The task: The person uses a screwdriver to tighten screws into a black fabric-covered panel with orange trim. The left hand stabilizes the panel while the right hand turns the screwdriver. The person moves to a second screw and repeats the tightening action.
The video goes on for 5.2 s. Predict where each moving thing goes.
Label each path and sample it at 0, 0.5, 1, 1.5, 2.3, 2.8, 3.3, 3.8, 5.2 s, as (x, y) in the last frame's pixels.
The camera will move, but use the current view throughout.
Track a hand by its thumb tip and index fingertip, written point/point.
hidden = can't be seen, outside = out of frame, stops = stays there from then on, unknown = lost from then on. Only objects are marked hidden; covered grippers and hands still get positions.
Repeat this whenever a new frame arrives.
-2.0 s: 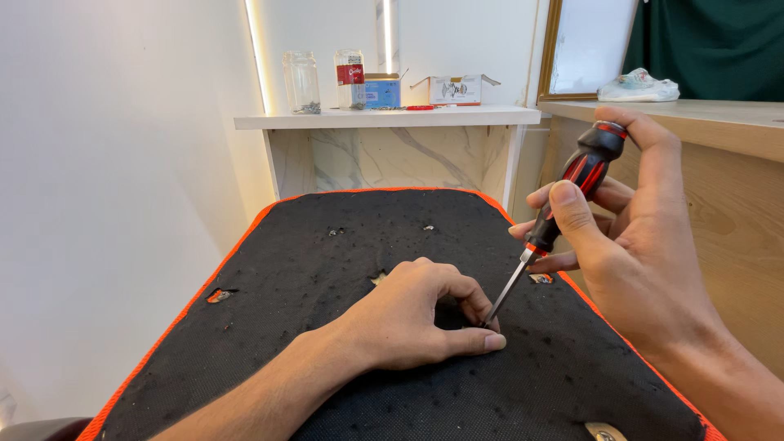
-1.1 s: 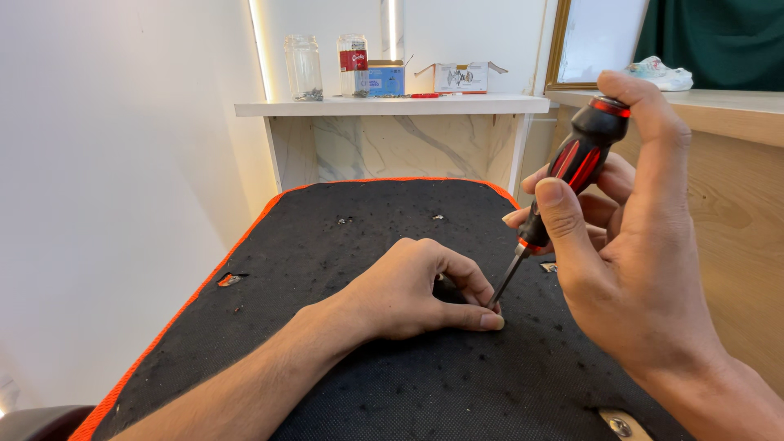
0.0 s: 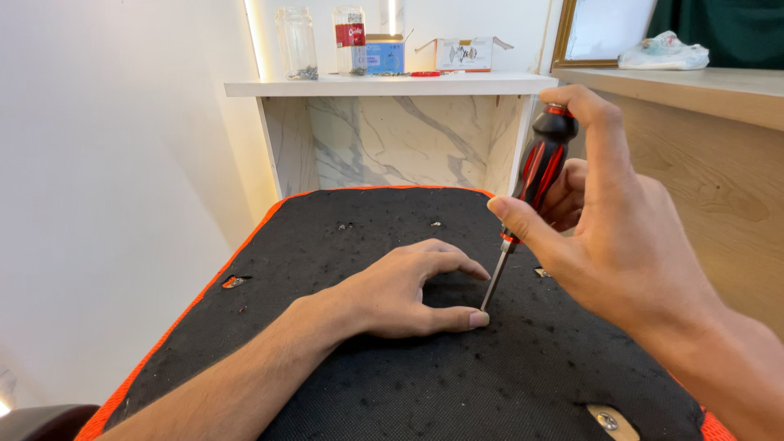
red and black screwdriver: (526, 203) (504, 198) (500, 199) (499, 193) (497, 197) (507, 199) (515, 202) (505, 204) (518, 210)
left hand: (480, 325)/(483, 280) (481, 317)/(472, 279) (470, 310)/(469, 285) (448, 328)/(446, 296) (423, 325)/(410, 288) (423, 327)/(412, 288) (418, 328)/(409, 287) (420, 326)/(410, 287) (427, 327)/(419, 287)
right hand: (507, 204)/(562, 109) (481, 181)/(518, 84) (482, 198)/(519, 106) (481, 163)/(516, 76) (480, 185)/(518, 97) (496, 184)/(544, 100) (536, 190)/(493, 192) (503, 198)/(475, 211) (502, 199)/(478, 214)

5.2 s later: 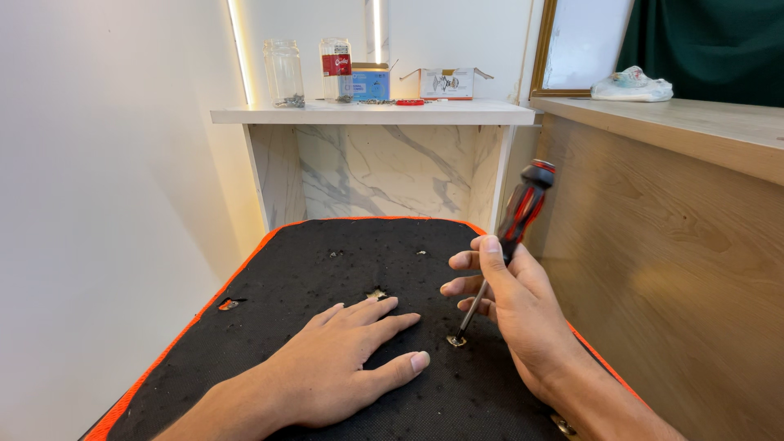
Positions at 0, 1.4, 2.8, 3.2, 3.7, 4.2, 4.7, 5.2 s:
red and black screwdriver: (506, 245) (486, 235) (488, 234) (499, 235) (499, 234) (493, 235) (486, 232) (481, 235)
right hand: (491, 235)/(469, 247) (495, 239)/(456, 230) (502, 230)/(461, 236) (485, 236)/(462, 237) (505, 230)/(465, 233) (509, 228)/(471, 233) (487, 236)/(458, 238) (471, 241)/(456, 240)

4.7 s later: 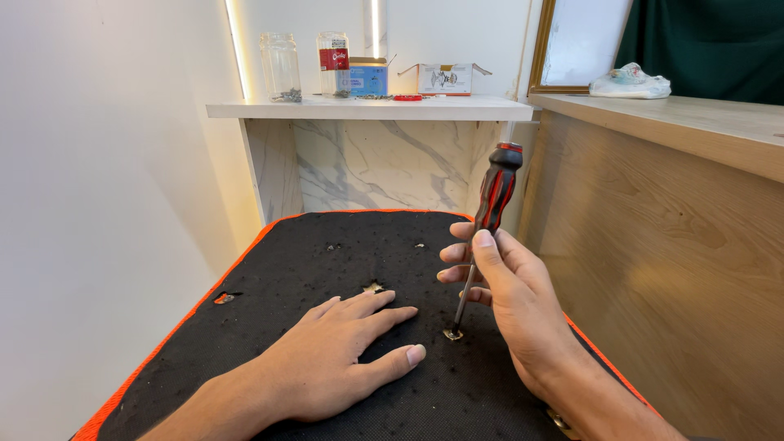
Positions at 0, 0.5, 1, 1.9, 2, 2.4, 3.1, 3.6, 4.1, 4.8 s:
red and black screwdriver: (484, 229) (478, 232) (481, 228) (476, 229) (491, 232) (476, 229) (486, 230) (483, 229) (461, 228) (445, 226)
left hand: (410, 356)/(403, 314) (410, 356)/(404, 315) (411, 353)/(404, 311) (390, 323)/(359, 288) (392, 327)/(362, 289) (391, 330)/(366, 292) (393, 329)/(367, 293) stops
right hand: (485, 233)/(456, 235) (469, 237)/(453, 236) (471, 226)/(453, 240) (473, 225)/(452, 234) (478, 227)/(459, 242) (462, 233)/(455, 241) (496, 229)/(459, 231) (489, 223)/(454, 231) (450, 231)/(434, 246) (457, 229)/(424, 237)

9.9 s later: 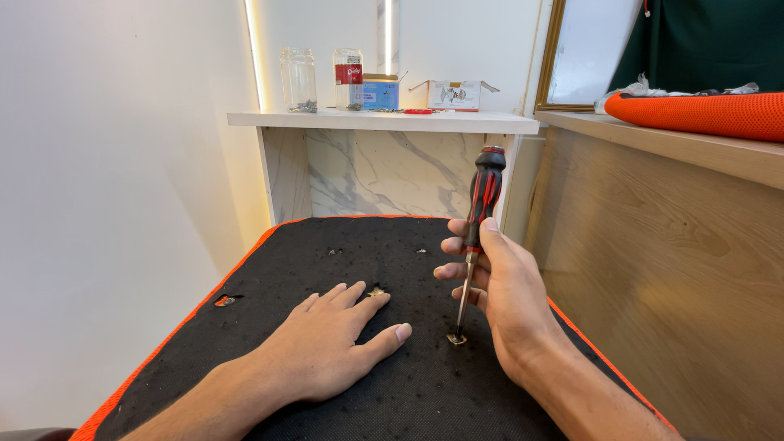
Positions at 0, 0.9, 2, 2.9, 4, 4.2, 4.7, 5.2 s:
right hand: (493, 217)/(452, 229) (498, 214)/(460, 228) (463, 222)/(457, 234) (490, 215)/(455, 230) (492, 214)/(456, 227) (473, 221)/(454, 241) (480, 216)/(455, 234) (481, 217)/(455, 235)

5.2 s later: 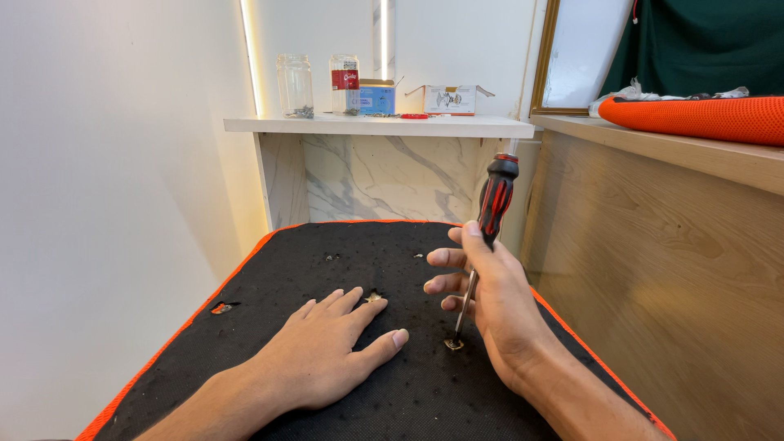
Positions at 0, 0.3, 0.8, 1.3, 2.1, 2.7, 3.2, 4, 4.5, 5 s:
red and black screwdriver: (486, 236) (478, 235) (470, 233) (486, 236) (476, 234) (494, 240) (488, 238) (487, 236) (480, 233) (494, 238)
right hand: (477, 223)/(452, 240) (468, 224)/(453, 249) (466, 226)/(452, 243) (469, 225)/(448, 244) (459, 224)/(449, 239) (483, 223)/(463, 237) (497, 218)/(458, 238) (470, 228)/(457, 241) (471, 224)/(453, 239) (486, 222)/(462, 240)

